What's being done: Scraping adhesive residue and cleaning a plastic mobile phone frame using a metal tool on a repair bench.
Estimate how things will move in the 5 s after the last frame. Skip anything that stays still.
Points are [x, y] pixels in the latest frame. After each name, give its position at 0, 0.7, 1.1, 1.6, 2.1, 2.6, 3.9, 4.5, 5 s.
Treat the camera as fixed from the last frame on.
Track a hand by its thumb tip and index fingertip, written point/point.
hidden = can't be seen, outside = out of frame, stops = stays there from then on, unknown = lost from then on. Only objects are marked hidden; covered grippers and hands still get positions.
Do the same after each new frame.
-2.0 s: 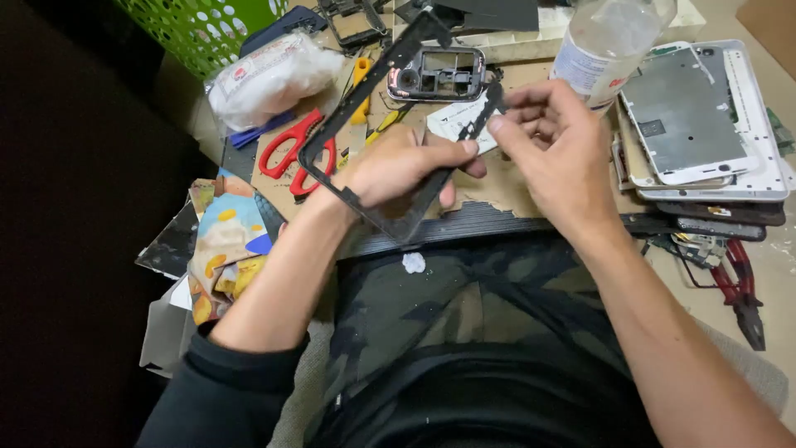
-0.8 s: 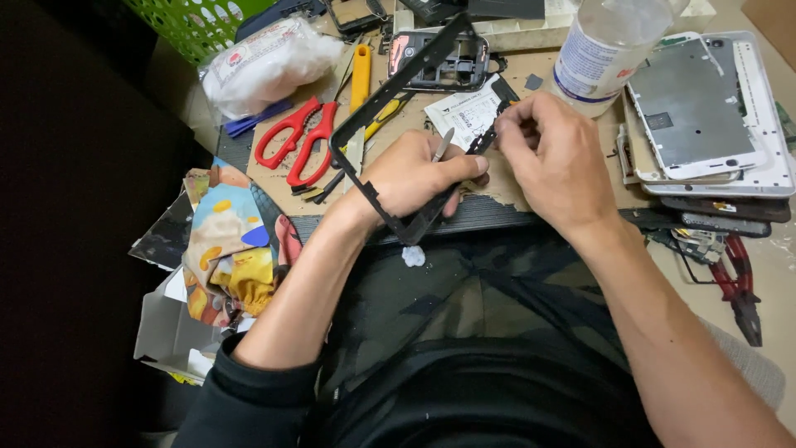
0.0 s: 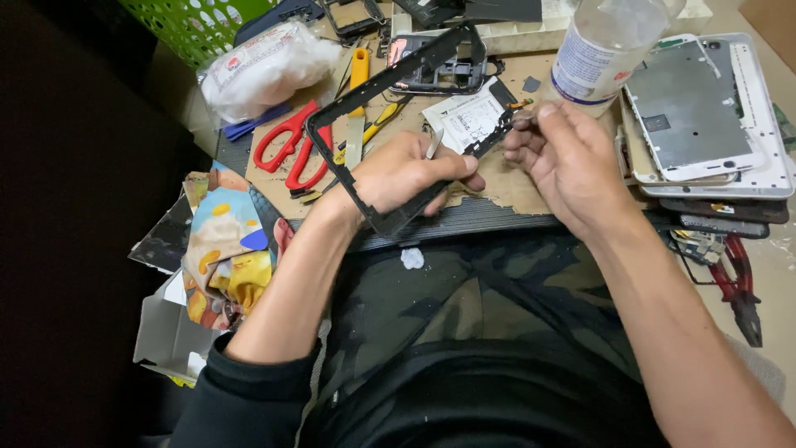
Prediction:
black plastic phone frame: [408, 127] [399, 126] [401, 126] [410, 128] [415, 94] [467, 62] [445, 95] stops
thin metal scraping tool: [434, 143] [417, 138] [418, 137] [430, 144] [406, 125] [406, 170] [402, 149] [414, 153] [402, 152]
left hand: [480, 164]/[458, 203] [464, 157]/[472, 186] [467, 159]/[472, 184] [474, 174]/[465, 199] [453, 135]/[451, 152] [409, 141]/[425, 130] [432, 151]/[424, 144] [432, 151]/[431, 145] [427, 152]/[423, 143]
right hand: [547, 106]/[530, 114] [558, 103]/[570, 102] [534, 119]/[530, 104] [519, 136]/[515, 130] [524, 122]/[525, 116] [517, 130]/[528, 123] [474, 163]/[468, 154] [481, 161]/[469, 151] [480, 161]/[470, 154]

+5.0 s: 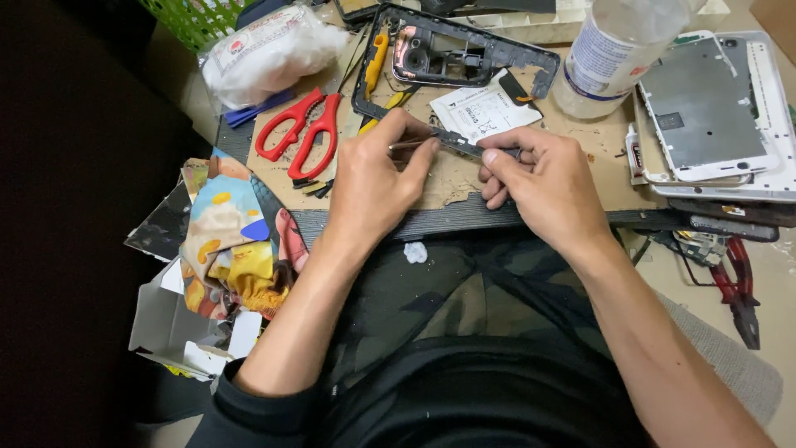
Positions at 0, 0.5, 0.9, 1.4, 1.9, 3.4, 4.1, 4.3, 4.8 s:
black plastic phone frame: [454, 85] [455, 84] [458, 85] [456, 91] [457, 104] [469, 232] [482, 237] [484, 235] [488, 240]
thin metal scraping tool: [409, 144] [423, 148] [401, 137] [398, 134] [401, 138] [409, 134] [441, 151] [445, 149] [434, 146]
left hand: [435, 145]/[432, 136] [434, 143]/[431, 142] [415, 131]/[409, 130] [415, 134]/[407, 127] [420, 134]/[409, 137] [434, 134]/[427, 122] [459, 156]/[449, 144] [458, 153]/[455, 145] [454, 145]/[444, 139]
right hand: [489, 155]/[478, 148] [482, 155]/[472, 147] [487, 159]/[478, 149] [481, 158]/[476, 151] [495, 109]/[501, 101] [488, 146]/[478, 137] stops

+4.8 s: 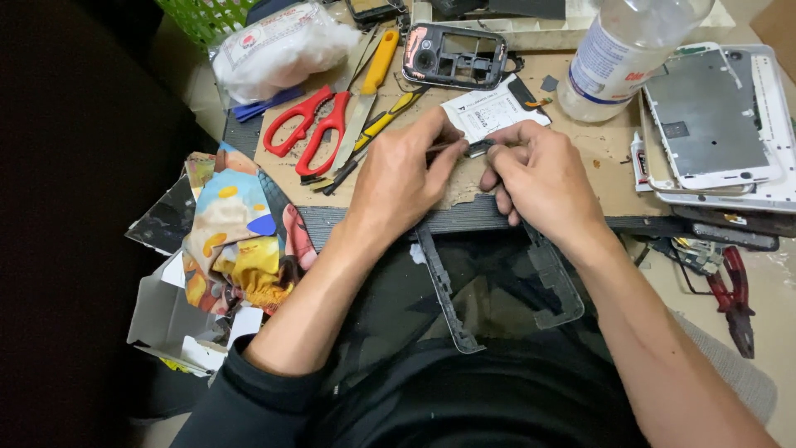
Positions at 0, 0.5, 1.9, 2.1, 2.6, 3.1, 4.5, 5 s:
black plastic phone frame: [494, 243] [492, 241] [492, 244] [493, 245] [493, 245] [487, 227] [496, 210] [507, 198]
thin metal scraping tool: [443, 147] [450, 150] [442, 152] [445, 157] [442, 154] [433, 141] [419, 126] [391, 117]
left hand: [463, 147]/[453, 141] [467, 152]/[457, 146] [466, 152]/[461, 144] [468, 160]/[465, 150] [464, 159]/[461, 151] [459, 142]/[455, 131] [439, 122]/[434, 117] [408, 107]/[403, 112]
right hand: [497, 152]/[489, 145] [498, 151]/[490, 143] [498, 151]/[488, 142] [497, 152]/[489, 145] [495, 152]/[482, 142] [495, 140]/[486, 122] [499, 153]/[479, 118] [522, 150]/[503, 122]

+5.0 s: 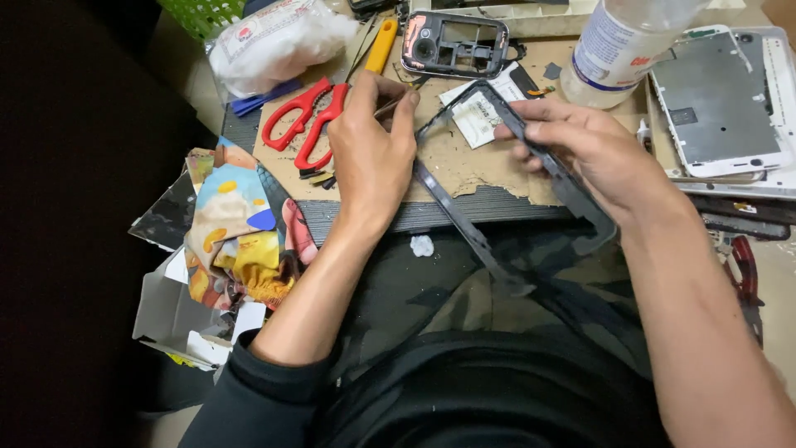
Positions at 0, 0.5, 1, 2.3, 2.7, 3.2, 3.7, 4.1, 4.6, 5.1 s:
black plastic phone frame: [510, 187] [480, 110] [472, 121] [472, 118] [464, 122] stops
thin metal scraping tool: [392, 106] [416, 117] [418, 117] [468, 150] [440, 130] [472, 160] [477, 159] [469, 156] [468, 154] [460, 154]
left hand: [409, 95]/[404, 100] [434, 109]/[428, 105] [435, 113]/[425, 112] [500, 150]/[492, 154] [476, 125]/[469, 127] [505, 168]/[501, 153] [506, 164]/[503, 158] [505, 162]/[498, 156] [508, 163]/[500, 150] [501, 157]/[497, 153]
right hand: [525, 137]/[506, 109] [536, 76]/[528, 46] [518, 99]/[511, 66] [512, 99]/[492, 73] [512, 132]/[515, 96] [519, 124]/[502, 127] [518, 127]/[507, 137] stops

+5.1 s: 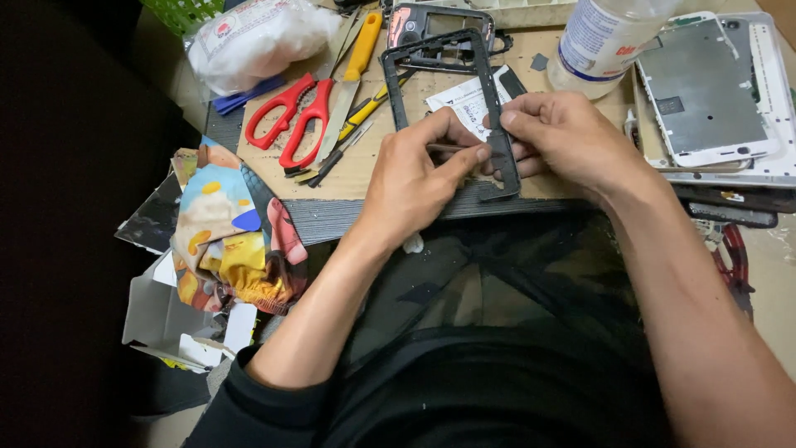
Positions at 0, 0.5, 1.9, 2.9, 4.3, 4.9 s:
thin metal scraping tool: [446, 148] [433, 138] [431, 137] [424, 136] [431, 142] [434, 144]
left hand: [488, 151]/[484, 147] [475, 134]/[470, 133] [465, 133]/[460, 138] [460, 129]/[453, 133] [473, 140]/[463, 147] [473, 143]/[462, 151]
right hand: [509, 117]/[496, 126] [503, 117]/[489, 124] [488, 151]/[488, 144] [487, 131]/[490, 134] [497, 168]/[489, 152] [493, 166]/[490, 167]

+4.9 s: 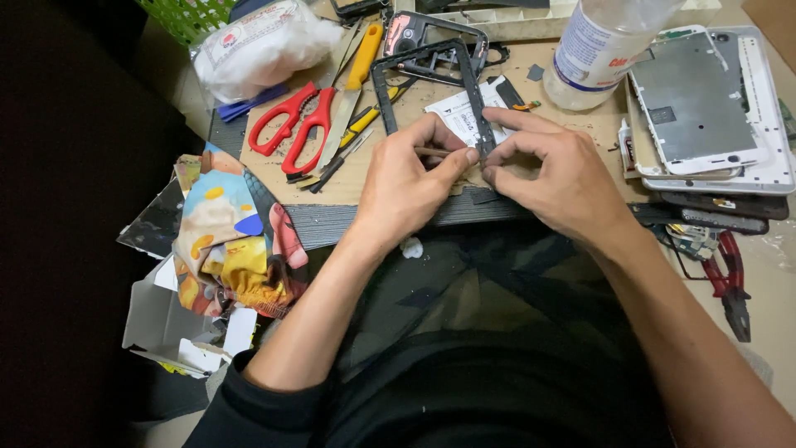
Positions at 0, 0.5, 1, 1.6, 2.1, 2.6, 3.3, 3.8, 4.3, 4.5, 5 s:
thin metal scraping tool: [434, 152] [446, 162] [451, 164] [448, 164] [442, 160] [449, 165] [429, 152] [443, 155] [444, 156] [438, 155] [423, 147]
left hand: [472, 151]/[462, 158] [476, 164]/[462, 171] [485, 171]/[474, 168] [486, 168]/[469, 173] [482, 162]/[470, 169] [483, 168]/[471, 172] [467, 146]/[456, 154] [475, 155]/[466, 159] [472, 155]/[460, 159] [468, 151]/[459, 154] [456, 139]/[448, 145]
right hand: [492, 173]/[489, 174] [502, 165]/[501, 175] [503, 163]/[500, 174] [502, 162]/[495, 168] [501, 185]/[487, 180] [506, 174]/[505, 183] [515, 137]/[514, 141] [504, 138]/[503, 135] [507, 167]/[488, 111] [491, 164]/[485, 147] [492, 155]/[473, 132]

